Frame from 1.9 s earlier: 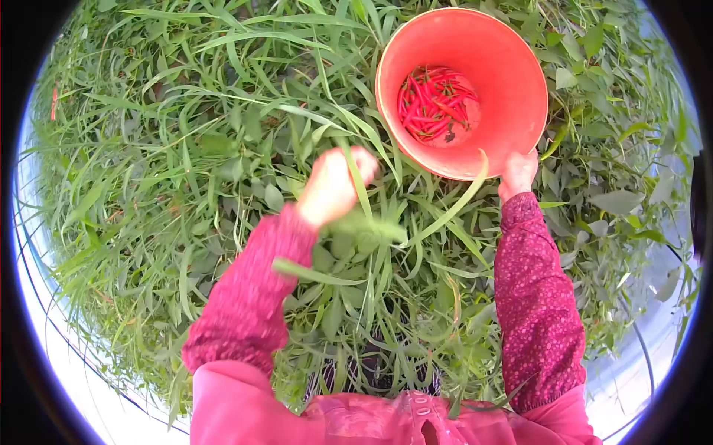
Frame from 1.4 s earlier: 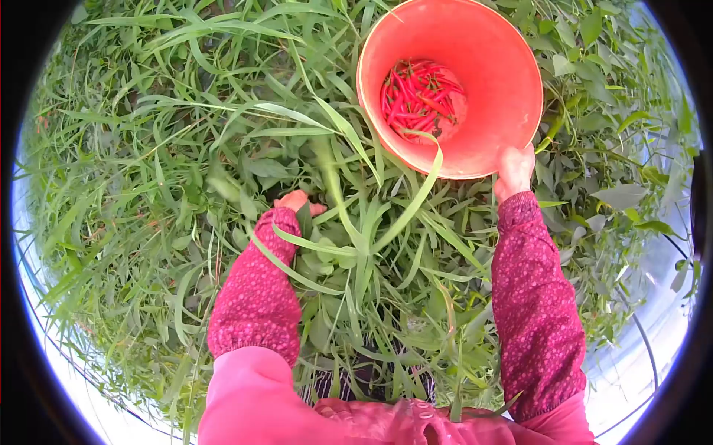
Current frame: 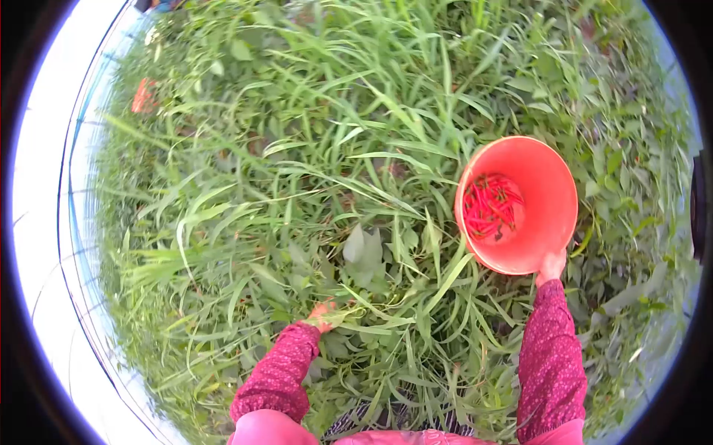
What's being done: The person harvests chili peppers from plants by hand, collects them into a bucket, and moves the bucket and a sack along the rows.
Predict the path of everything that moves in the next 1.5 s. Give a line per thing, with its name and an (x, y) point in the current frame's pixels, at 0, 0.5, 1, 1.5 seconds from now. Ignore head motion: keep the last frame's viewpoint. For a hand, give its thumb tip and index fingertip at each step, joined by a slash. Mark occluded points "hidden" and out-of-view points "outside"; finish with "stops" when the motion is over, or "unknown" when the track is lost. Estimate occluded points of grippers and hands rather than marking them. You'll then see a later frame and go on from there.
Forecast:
left hand: (339, 315)/(344, 309) (350, 311)/(354, 299) (446, 298)/(455, 287) (505, 257)/(496, 246)
right hand: (547, 247)/(554, 234) (536, 246)/(549, 234) (515, 249)/(532, 240) (567, 344)/(576, 332)

